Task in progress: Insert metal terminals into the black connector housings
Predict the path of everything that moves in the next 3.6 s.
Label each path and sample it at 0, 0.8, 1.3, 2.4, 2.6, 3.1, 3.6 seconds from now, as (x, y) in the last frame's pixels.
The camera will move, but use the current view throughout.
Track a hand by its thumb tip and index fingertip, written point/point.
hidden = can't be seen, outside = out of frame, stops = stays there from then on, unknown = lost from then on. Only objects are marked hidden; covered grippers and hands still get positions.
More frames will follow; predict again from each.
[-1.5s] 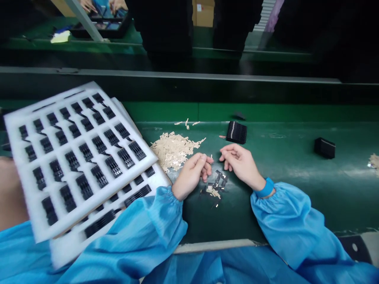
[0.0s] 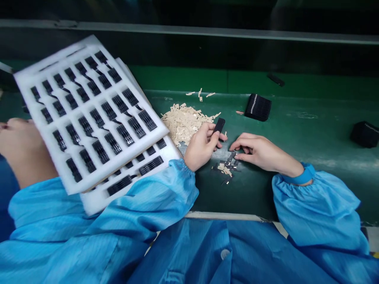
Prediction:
black connector housing: (219, 127) (219, 136) (218, 138) (219, 140) (219, 141) (213, 133) (221, 142)
left hand: (220, 134)/(219, 133) (231, 144)/(226, 140) (226, 142)/(221, 144) (227, 143)/(222, 149) (225, 145)/(220, 150) (222, 136)/(222, 130) (227, 145)/(225, 145)
right hand: (235, 157)/(231, 153) (235, 137)/(230, 143) (231, 142)/(225, 139) (231, 144)/(229, 146) (230, 144)/(230, 147) (233, 141)/(233, 142) (233, 144)/(231, 146)

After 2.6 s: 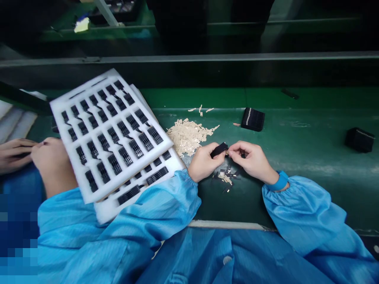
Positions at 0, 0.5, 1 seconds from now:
black connector housing: (219, 150) (213, 143) (220, 151)
left hand: (225, 154)/(220, 159) (221, 146)/(221, 140) (226, 154)/(224, 154)

